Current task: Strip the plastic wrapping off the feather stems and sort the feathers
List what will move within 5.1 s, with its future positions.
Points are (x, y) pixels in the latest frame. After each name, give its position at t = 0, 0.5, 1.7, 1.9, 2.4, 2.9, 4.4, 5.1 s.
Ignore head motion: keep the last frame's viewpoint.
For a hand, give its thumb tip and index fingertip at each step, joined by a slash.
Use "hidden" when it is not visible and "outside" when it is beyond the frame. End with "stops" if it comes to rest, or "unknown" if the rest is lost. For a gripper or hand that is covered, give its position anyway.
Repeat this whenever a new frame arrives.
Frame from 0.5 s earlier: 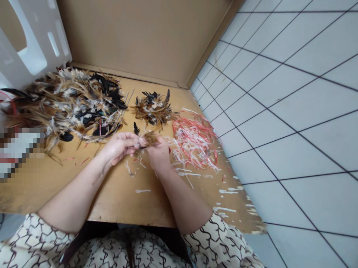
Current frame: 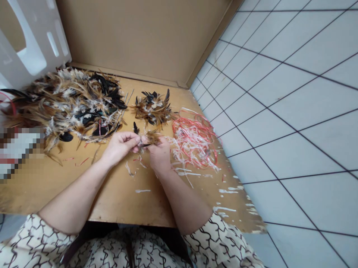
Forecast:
left hand: (147, 138)/(143, 142) (142, 143)/(146, 142) (146, 140)/(140, 149) (146, 141)/(143, 149) (145, 141)/(141, 147) (146, 144)/(140, 151) (147, 145)/(144, 147) (146, 145)/(142, 148)
right hand: (142, 139)/(145, 139) (143, 137)/(147, 138) (140, 139)/(139, 139) (142, 136)/(143, 144) (143, 135)/(147, 141) (143, 136)/(145, 138) (142, 136)/(144, 147) (140, 139)/(143, 143)

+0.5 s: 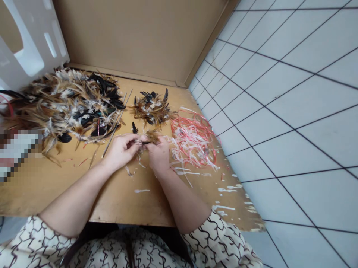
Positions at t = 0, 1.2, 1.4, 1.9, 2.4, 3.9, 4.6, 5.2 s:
left hand: (141, 143)/(145, 142) (144, 140)/(138, 148) (145, 141)/(141, 149) (143, 140)/(139, 147) (144, 144)/(139, 151) (145, 145)/(142, 147) (144, 145)/(141, 148) (144, 143)/(139, 147)
right hand: (142, 137)/(145, 138) (138, 139)/(138, 139) (140, 136)/(141, 144) (141, 135)/(146, 141) (141, 136)/(143, 138) (140, 136)/(142, 147) (138, 139)/(141, 143) (139, 137)/(139, 145)

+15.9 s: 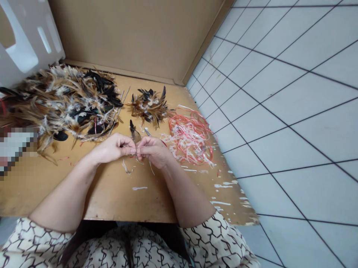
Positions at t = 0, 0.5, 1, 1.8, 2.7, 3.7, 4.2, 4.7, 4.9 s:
small bunch of brown and black feathers: (136, 138) (136, 138) (137, 138) (136, 134) (134, 134) (136, 138) (150, 99) hidden hidden
thin white plastic strip: (136, 153) (129, 152) (131, 154) (137, 147) (137, 142) (137, 147) hidden hidden hidden
small bunch of brown feathers: hidden hidden hidden hidden hidden (124, 146) (125, 144) (127, 141) (129, 140)
left hand: (137, 153)/(134, 155) (136, 148)/(134, 141) (137, 148)/(136, 140) (141, 145)/(137, 144) (134, 136)/(132, 136) (123, 133)/(122, 132) (121, 144)/(122, 144) (122, 142)/(125, 145) (125, 138)/(128, 138)
right hand: (136, 150)/(141, 146) (135, 148)/(138, 143) (135, 146)/(140, 144) (142, 143)/(138, 147) (145, 143)/(142, 147) (137, 137)/(142, 140) (150, 105)/(152, 108) (129, 143)/(125, 141) (130, 141)/(128, 144)

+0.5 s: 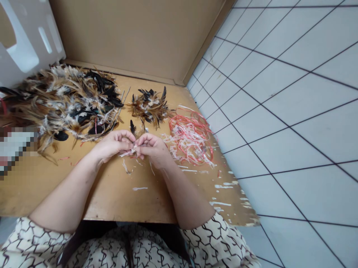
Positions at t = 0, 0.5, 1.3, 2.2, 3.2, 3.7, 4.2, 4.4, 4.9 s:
small bunch of brown and black feathers: (136, 138) (138, 138) (136, 134) (134, 135) (137, 139) (150, 100) hidden hidden hidden
thin white plastic strip: (129, 153) (131, 154) (137, 147) (137, 142) (138, 147) hidden hidden hidden hidden
small bunch of brown feathers: hidden hidden hidden hidden (124, 147) (125, 144) (127, 141) (129, 140) (137, 140)
left hand: (136, 148)/(135, 141) (137, 148)/(136, 140) (141, 145)/(137, 144) (134, 136)/(132, 136) (123, 133)/(122, 133) (121, 144)/(122, 144) (122, 142)/(126, 145) (126, 138)/(128, 138) (142, 140)/(137, 140)
right hand: (135, 148)/(138, 144) (135, 146)/(140, 144) (142, 144)/(138, 147) (145, 144)/(143, 147) (138, 137)/(142, 140) (150, 105)/(152, 108) (129, 143)/(125, 141) (130, 141)/(129, 144) (137, 136)/(140, 140)

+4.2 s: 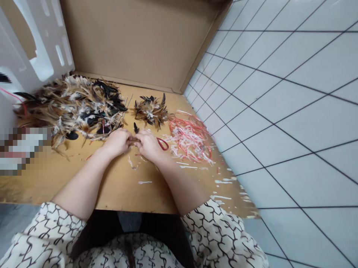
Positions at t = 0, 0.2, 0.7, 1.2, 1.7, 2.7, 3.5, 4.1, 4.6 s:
small bunch of brown feathers: (133, 140) (135, 139) (143, 136) (144, 134) (144, 132) (138, 125) (136, 119) (141, 131) (142, 130)
left hand: (128, 141)/(131, 144) (132, 137)/(134, 137) (149, 136)/(143, 137) (148, 138)/(141, 138) (147, 137)/(141, 138) (138, 132)/(135, 134) (135, 130)/(133, 131) (142, 132)/(137, 133) (148, 134)/(141, 136)
right hand: (135, 142)/(131, 140) (135, 140)/(134, 143) (143, 133)/(145, 138) (142, 134)/(144, 138) (140, 134)/(143, 134) (138, 137)/(138, 135) (135, 145)/(132, 144) (142, 132)/(144, 134) (139, 132)/(143, 133)

